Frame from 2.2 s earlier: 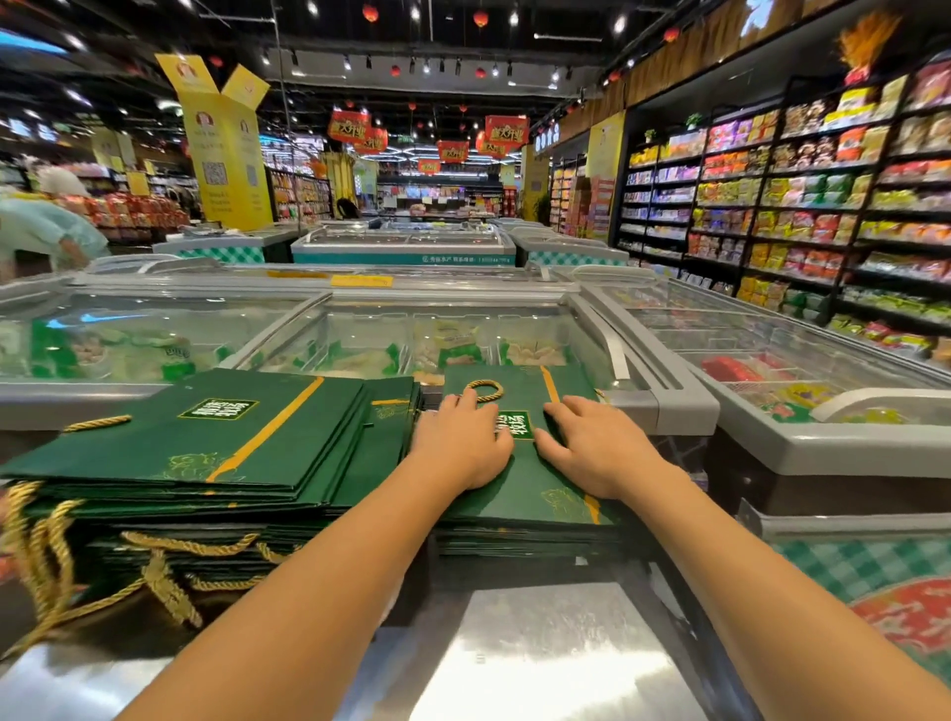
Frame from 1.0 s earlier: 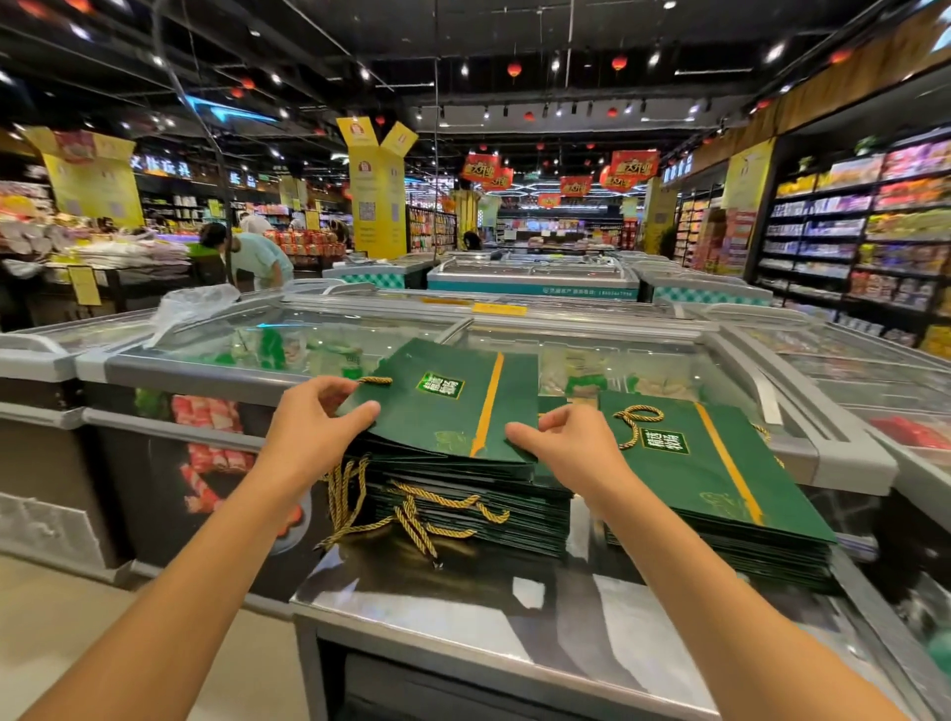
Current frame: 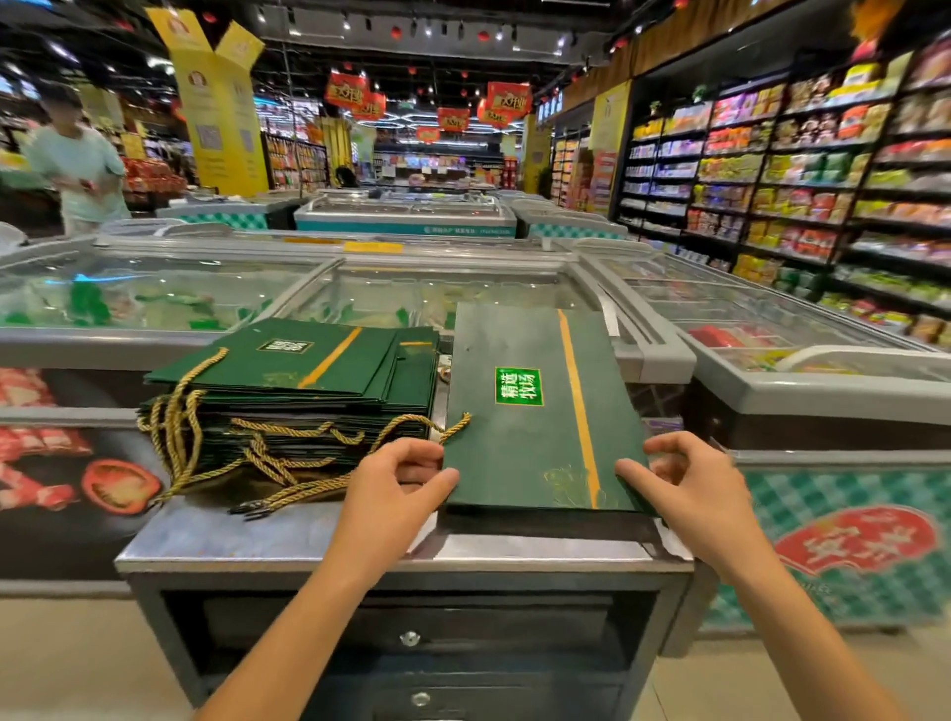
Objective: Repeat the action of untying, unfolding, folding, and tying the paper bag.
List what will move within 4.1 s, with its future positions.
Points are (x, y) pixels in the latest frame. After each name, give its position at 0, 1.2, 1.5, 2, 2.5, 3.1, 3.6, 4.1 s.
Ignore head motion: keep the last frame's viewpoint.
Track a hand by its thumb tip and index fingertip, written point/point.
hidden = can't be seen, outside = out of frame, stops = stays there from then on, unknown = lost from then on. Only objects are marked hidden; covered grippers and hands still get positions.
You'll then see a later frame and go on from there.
green paper gift bag with gold rope handles: (542, 401) (540, 418) (540, 419) (537, 418) (540, 415) (542, 418) (547, 420) (548, 488)
left hand: (453, 474)/(444, 454) (252, 522)/(242, 495) (246, 512)/(249, 514) (408, 472)/(412, 473) (428, 424)/(439, 415) (465, 395)/(457, 386) (474, 400)/(457, 376) (463, 473)/(455, 439)
right hand: (618, 464)/(642, 453) (461, 468)/(450, 441) (461, 469)/(451, 443) (461, 476)/(449, 445) (478, 446)/(477, 442) (489, 435)/(489, 432) (505, 428)/(501, 425) (484, 433)/(483, 427)

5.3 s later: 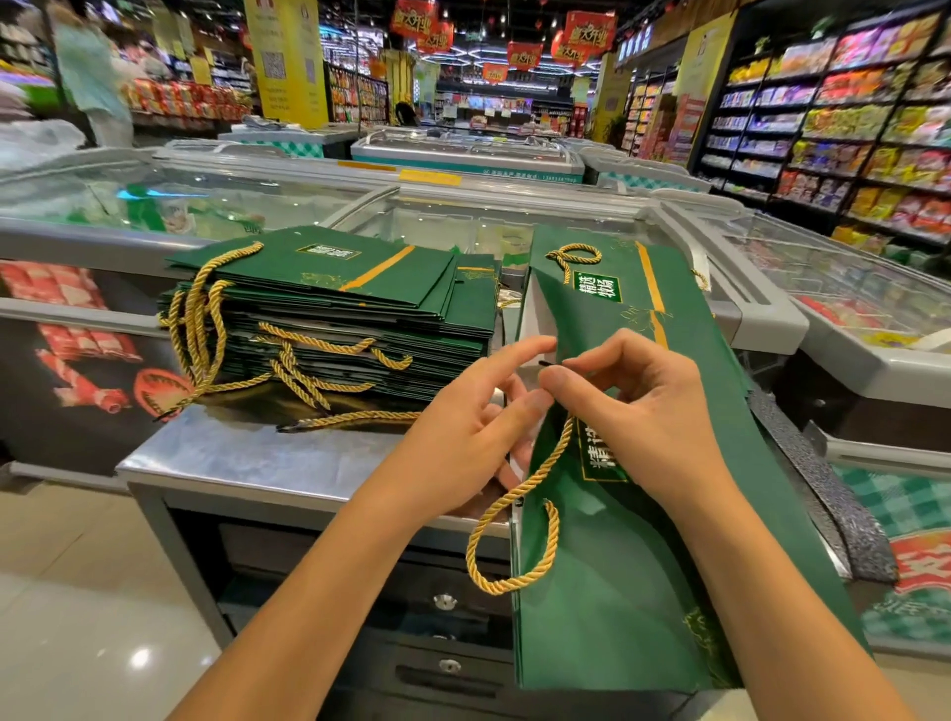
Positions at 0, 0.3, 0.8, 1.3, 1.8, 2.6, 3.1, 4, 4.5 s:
green paper gift bag with gold rope handles: (639, 461) (638, 465) (634, 468) (636, 468) (638, 467) (638, 457) (624, 466) (623, 488) (618, 473)
left hand: (540, 389)/(558, 335) (528, 391)/(556, 344) (523, 379)/(537, 374) (416, 343)/(443, 358) (516, 405)/(500, 383) (513, 410)/(497, 384) (510, 406)/(503, 384) (520, 418)/(507, 388) (511, 410)/(497, 379)
right hand: (546, 376)/(569, 382) (553, 374)/(570, 383) (548, 382)/(562, 386) (551, 381)/(564, 382) (550, 386)/(553, 391) (505, 496)/(542, 506) (588, 408)/(582, 367) (620, 356)/(629, 362) (640, 359)/(633, 372)

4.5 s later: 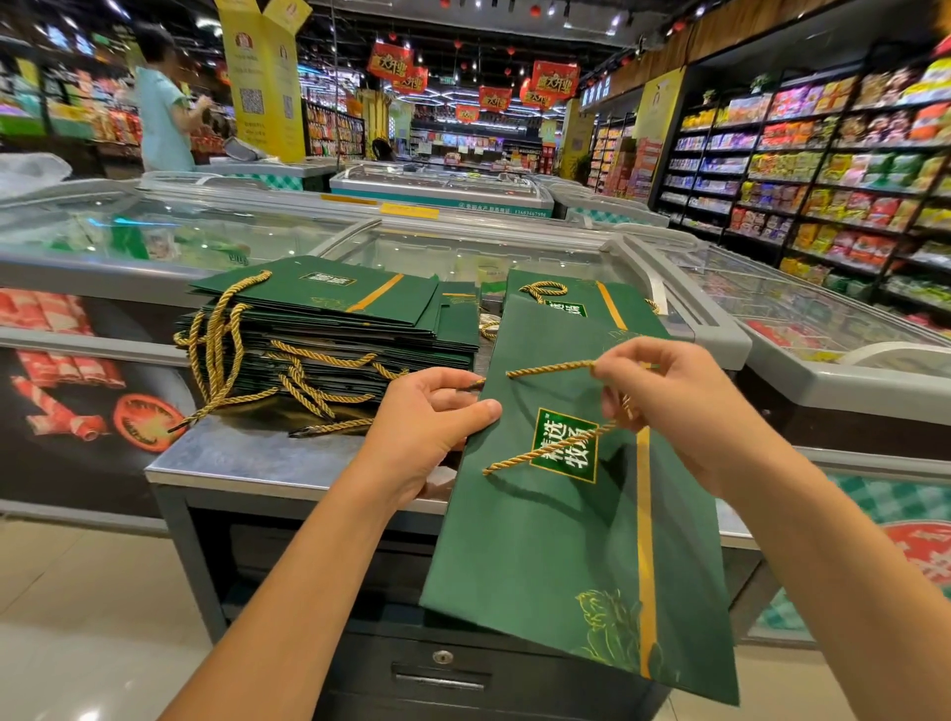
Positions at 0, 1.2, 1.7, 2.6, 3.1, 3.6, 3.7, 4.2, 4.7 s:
green paper gift bag with gold rope handles: (587, 461) (575, 426) (638, 215) (599, 410) (598, 427) (593, 433) (592, 432) (600, 419) (595, 433)
left hand: (496, 411)/(484, 386) (465, 372)/(461, 361) (493, 202)/(487, 207) (495, 406)/(489, 389) (509, 426)/(495, 385) (513, 442)/(497, 399) (508, 440)/(493, 398) (503, 436)/(495, 402) (492, 427)/(493, 390)
right hand: (601, 365)/(596, 376) (678, 409)/(675, 402) (785, 203)/(771, 222) (683, 431)/(676, 402) (612, 423)/(611, 399) (503, 346)/(513, 349) (510, 353)/(514, 353) (588, 403)/(595, 409) (613, 412)/(600, 410)

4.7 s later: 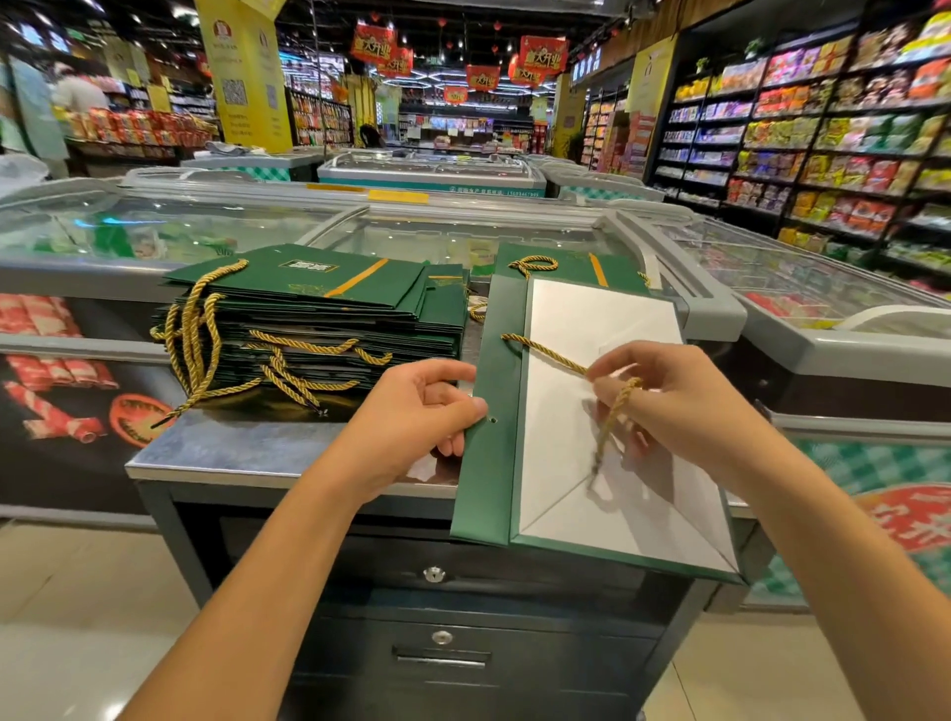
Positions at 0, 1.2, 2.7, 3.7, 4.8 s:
left hand: (478, 407)/(478, 371) (504, 419)/(500, 415) (486, 429)/(496, 384) (497, 418)/(500, 417) (491, 421)/(501, 410)
right hand: (600, 387)/(587, 385) (515, 407)/(510, 403) (513, 420)/(509, 425) (501, 394)/(513, 428) (507, 395)/(517, 404)

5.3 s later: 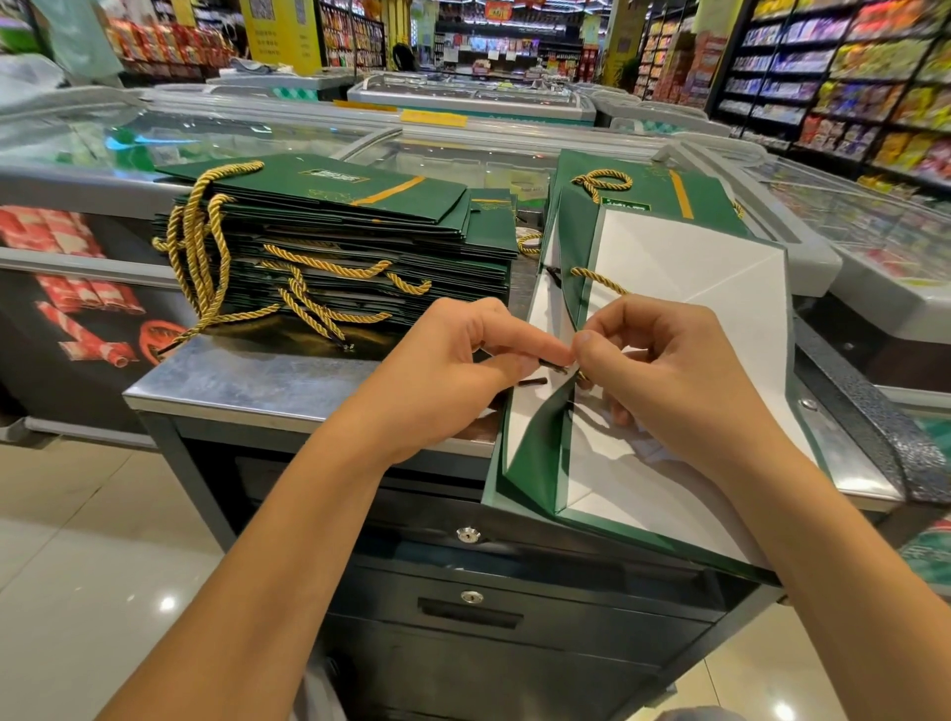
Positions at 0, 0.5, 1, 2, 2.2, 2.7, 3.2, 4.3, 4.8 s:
green paper gift bag with gold rope handles: (657, 364) (657, 361) (667, 348) (681, 349) (675, 352) (673, 344) (746, 221) (841, 79) (734, 107)
left hand: (528, 357)/(569, 347) (478, 326)/(508, 314) (536, 329)/(542, 334) (531, 333)/(534, 335) (529, 337)/(532, 335) (522, 331)/(530, 334) (555, 201)/(563, 209) (629, 256)/(567, 166) (593, 156)/(581, 100)
right hand: (577, 338)/(575, 354) (568, 333)/(577, 360) (606, 330)/(595, 337) (693, 306)/(687, 299) (699, 328)/(691, 317) (765, 329)/(776, 301) (805, 381)/(737, 258) (903, 188)/(905, 151) (797, 240)/(825, 147)

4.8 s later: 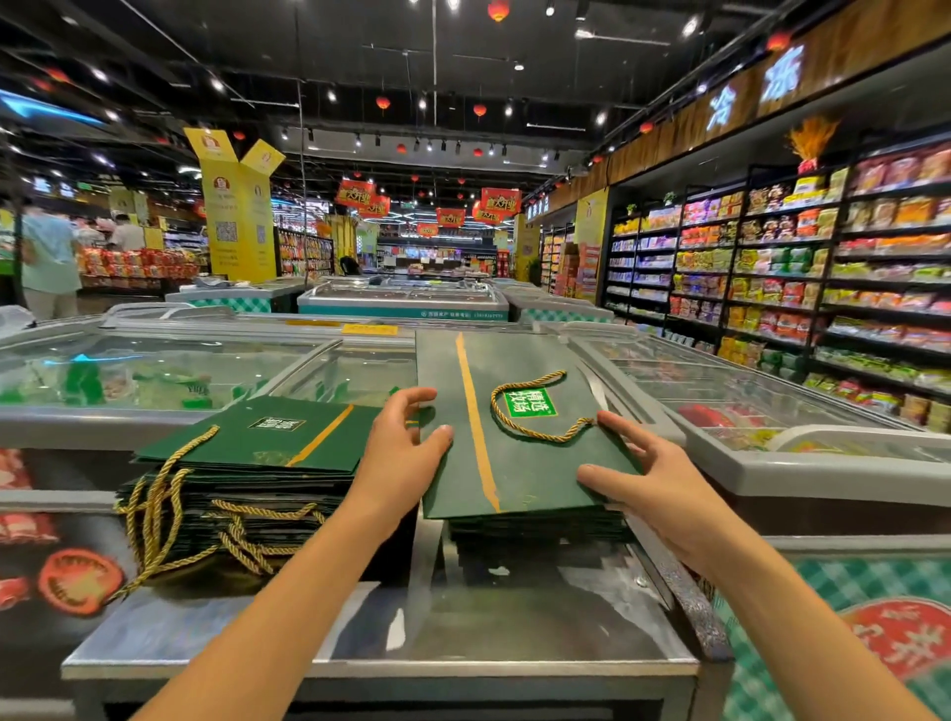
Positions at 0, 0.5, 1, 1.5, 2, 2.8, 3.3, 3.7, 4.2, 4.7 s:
green paper gift bag with gold rope handles: (264, 433) (264, 433) (264, 433) (264, 433) (264, 433) (290, 435) (285, 403) (407, 400) (524, 480) (523, 485)
left hand: (454, 424)/(444, 390) (514, 432)/(475, 396) (497, 408)/(474, 379) (515, 438)/(499, 414) (510, 433)/(496, 424) (210, 438)/(174, 458) (198, 422)/(181, 403) (305, 468)/(296, 431) (434, 570)/(430, 518) (305, 598)/(316, 537)
right hand: (580, 475)/(590, 411) (573, 437)/(596, 396) (567, 418)/(584, 392) (528, 440)/(536, 416) (531, 431)/(539, 416) (330, 433)/(388, 456) (335, 434)/(378, 436) (477, 447)/(500, 420) (587, 547)/(611, 494) (573, 564)/(592, 512)

